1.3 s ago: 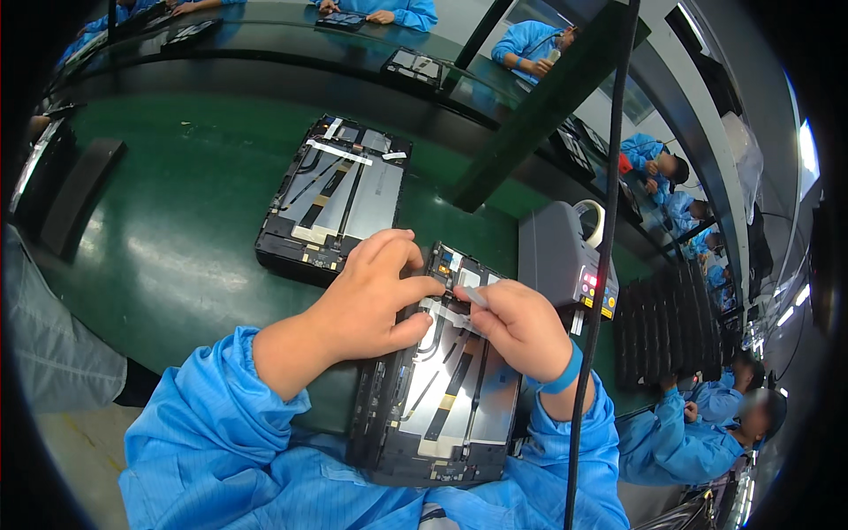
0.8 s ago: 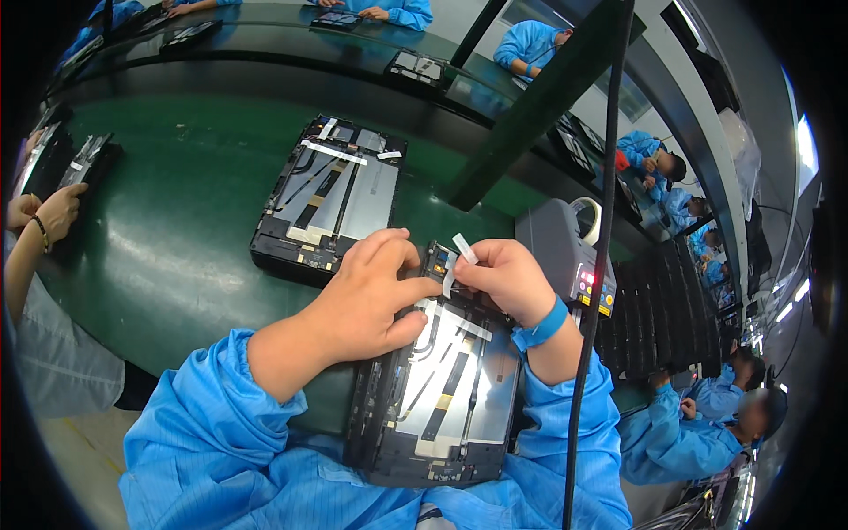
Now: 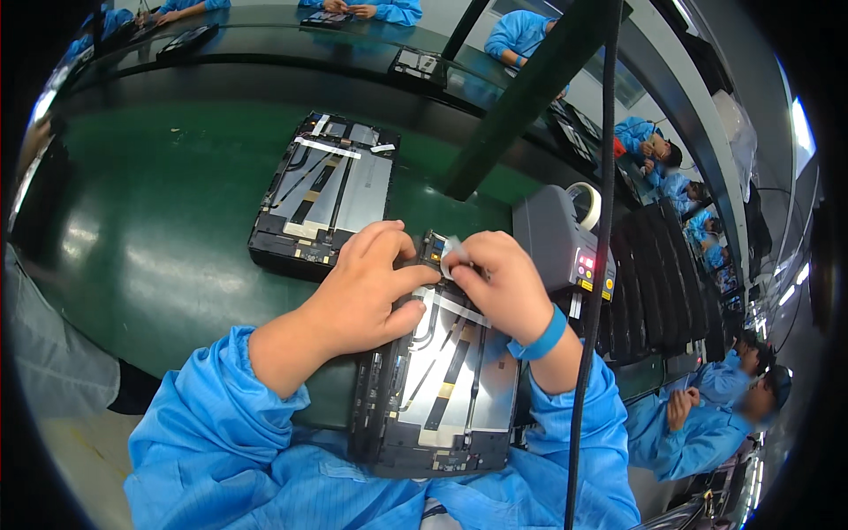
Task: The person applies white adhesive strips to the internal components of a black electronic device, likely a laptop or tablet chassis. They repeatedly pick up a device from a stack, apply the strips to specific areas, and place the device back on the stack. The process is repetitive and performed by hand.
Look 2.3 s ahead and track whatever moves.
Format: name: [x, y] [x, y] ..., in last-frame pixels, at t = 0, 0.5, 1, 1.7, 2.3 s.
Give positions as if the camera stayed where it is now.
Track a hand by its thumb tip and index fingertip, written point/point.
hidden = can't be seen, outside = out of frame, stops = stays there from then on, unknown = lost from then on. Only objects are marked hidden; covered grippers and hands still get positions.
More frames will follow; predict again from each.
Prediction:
white adhesive strip: [458, 249] [490, 292] [534, 357] [546, 402] [531, 366]
left hand: [407, 304]/[430, 276] [409, 306]/[431, 278] [462, 380]/[465, 330] [531, 456]/[532, 416] [534, 375]/[531, 354]
right hand: [458, 268]/[456, 260] [461, 308]/[443, 279] [557, 376]/[503, 346] [577, 394]/[511, 424] [532, 373]/[519, 376]

